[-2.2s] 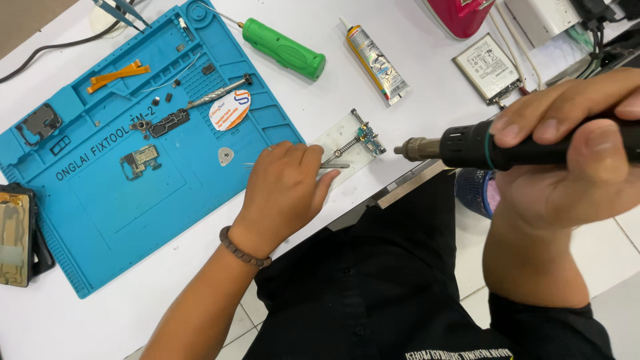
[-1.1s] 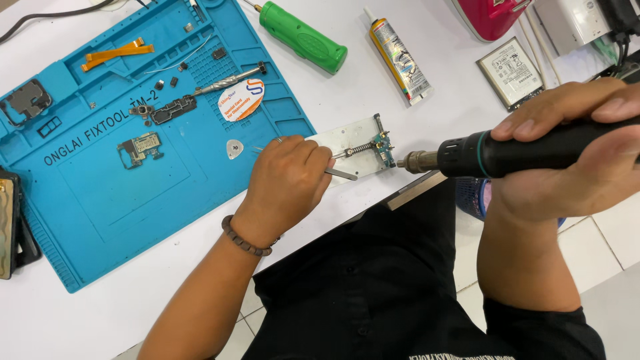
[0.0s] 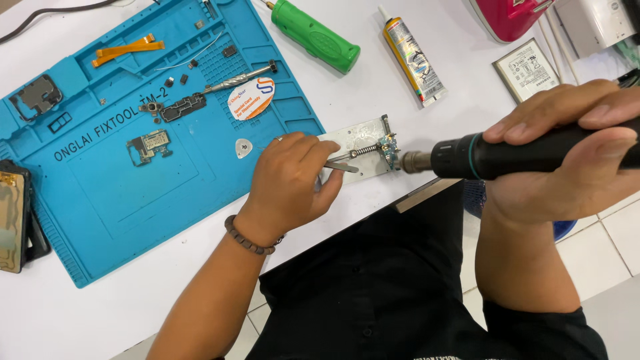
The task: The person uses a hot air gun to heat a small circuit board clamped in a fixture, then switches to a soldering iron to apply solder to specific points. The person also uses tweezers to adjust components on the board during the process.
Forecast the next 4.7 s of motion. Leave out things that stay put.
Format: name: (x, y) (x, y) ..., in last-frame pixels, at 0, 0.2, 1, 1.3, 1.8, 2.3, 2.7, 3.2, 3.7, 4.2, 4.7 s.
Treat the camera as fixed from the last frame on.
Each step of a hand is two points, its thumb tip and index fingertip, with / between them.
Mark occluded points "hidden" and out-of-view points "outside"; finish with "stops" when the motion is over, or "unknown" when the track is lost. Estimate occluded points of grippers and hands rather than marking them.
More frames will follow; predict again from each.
black hot air gun: (525, 154) (528, 149) (543, 144) (555, 143) (558, 151) (551, 147) (543, 146) (540, 147) (536, 144) stops
silver metal tweezers: (328, 165) (324, 161) (303, 144) (300, 154) (301, 153) (325, 173) (331, 173) (332, 171) (330, 173) stops
left hand: (336, 167)/(336, 151) (323, 155)/(337, 144) (298, 139)/(302, 134) (294, 153)/(271, 157) (280, 158)/(288, 137) (319, 173)/(311, 184) (323, 172)/(321, 182) (324, 167)/(322, 180) (321, 169)/(314, 185) (319, 168)/(308, 183) (320, 169)/(309, 181)
right hand: (630, 134)/(586, 115) (631, 132)/(589, 117) outside/(597, 107) outside/(601, 108) (628, 125)/(598, 114) (629, 122)/(594, 110) (615, 120)/(586, 112) (602, 119)/(576, 111) (607, 118)/(580, 111) (599, 118)/(577, 109) (592, 113)/(575, 106)

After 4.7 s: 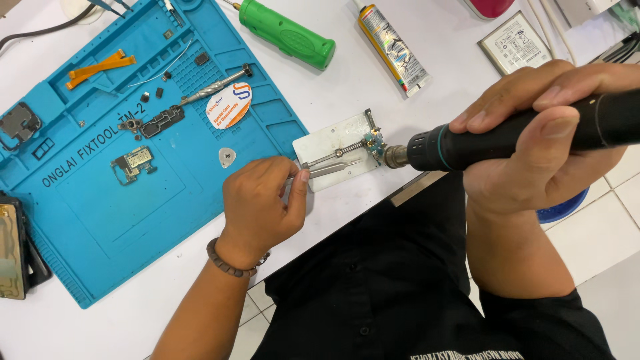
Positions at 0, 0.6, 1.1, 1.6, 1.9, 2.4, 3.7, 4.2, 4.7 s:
black hot air gun: (510, 137) outside outside outside outside outside outside (561, 154) (509, 141)
silver metal tweezers: (310, 175) (292, 159) outside outside outside outside (342, 148) (314, 181) (309, 176)
left hand: (303, 173)/(294, 186) (296, 166)/(280, 177) outside outside outside outside (316, 167)/(298, 189) (301, 187)/(301, 195) (301, 178)/(296, 194)
right hand: (563, 104)/(552, 92) outside outside outside outside outside outside outside/(616, 103) (592, 126)/(574, 97)

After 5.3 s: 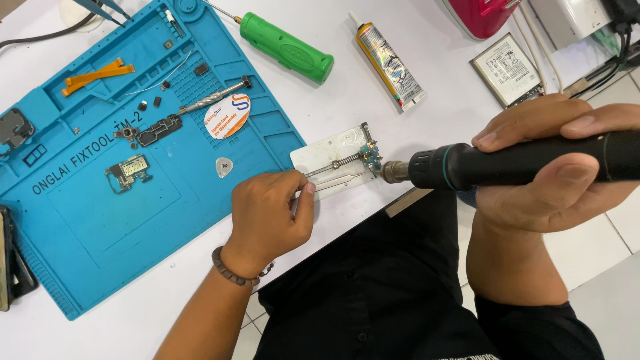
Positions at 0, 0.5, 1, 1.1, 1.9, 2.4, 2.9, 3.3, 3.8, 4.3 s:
right hand: (588, 153)/(568, 126) (582, 156)/(563, 128) (583, 157)/(567, 130) (579, 153)/(561, 127) (583, 157)/(564, 129) (585, 157)/(565, 129) (588, 156)/(564, 127) (585, 157)/(557, 133) (576, 155)/(554, 131) (579, 154)/(557, 127)

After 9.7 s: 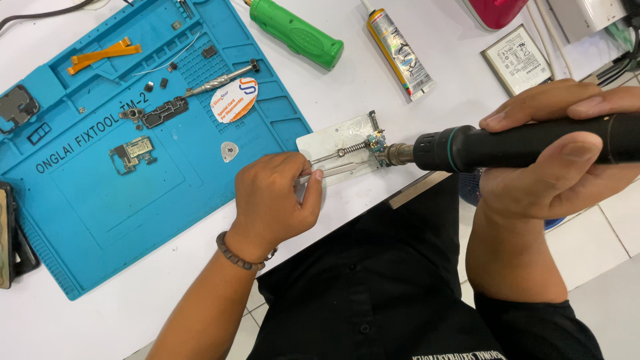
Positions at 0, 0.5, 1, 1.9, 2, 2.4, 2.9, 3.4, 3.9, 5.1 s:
black hot air gun: (512, 146) (513, 148) (512, 147) (519, 147) (520, 151) (534, 149) (524, 146) (520, 148) (513, 145) (513, 147)
silver metal tweezers: (323, 173) (323, 173) (321, 173) (295, 169) (295, 167) (299, 171) (307, 172) stops
left hand: (316, 175)/(305, 184) (316, 175)/(305, 185) (314, 175)/(302, 184) (268, 175)/(272, 187) (269, 175)/(270, 187) (283, 175)/(269, 190) (292, 172)/(282, 185) (297, 165)/(296, 176) (289, 162)/(291, 176) (291, 164)/(290, 178)
right hand: (595, 134)/(573, 107) (595, 141)/(568, 112) (591, 138)/(569, 111) (606, 137)/(581, 108) (604, 137)/(579, 109) (608, 137)/(587, 109) (598, 135)/(578, 107) (599, 137)/(576, 110) (577, 126)/(562, 102) (570, 131)/(559, 104)

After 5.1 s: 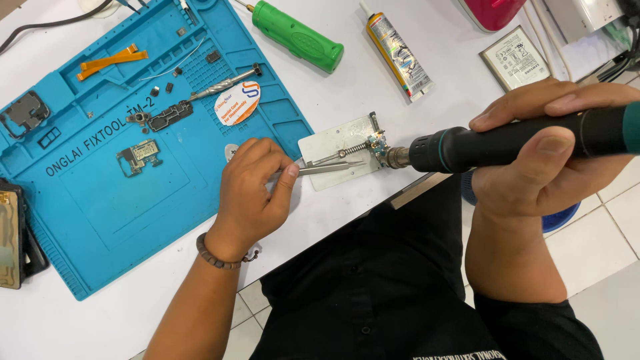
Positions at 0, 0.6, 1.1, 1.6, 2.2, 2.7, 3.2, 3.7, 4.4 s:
left hand: (292, 164)/(291, 178) (294, 164)/(292, 179) (295, 164)/(291, 179) (301, 167)/(300, 181) (294, 166)/(296, 182) (297, 166)/(296, 182) (290, 168)/(296, 178) (296, 174)/(297, 186) (304, 172)/(303, 184)
right hand: (561, 125)/(553, 100) (569, 127)/(559, 102) (571, 125)/(558, 102) (578, 122)/(563, 99) (570, 123)/(563, 98) (572, 120)/(559, 98) (584, 122)/(572, 99) (585, 119)/(569, 97) (579, 124)/(567, 100)

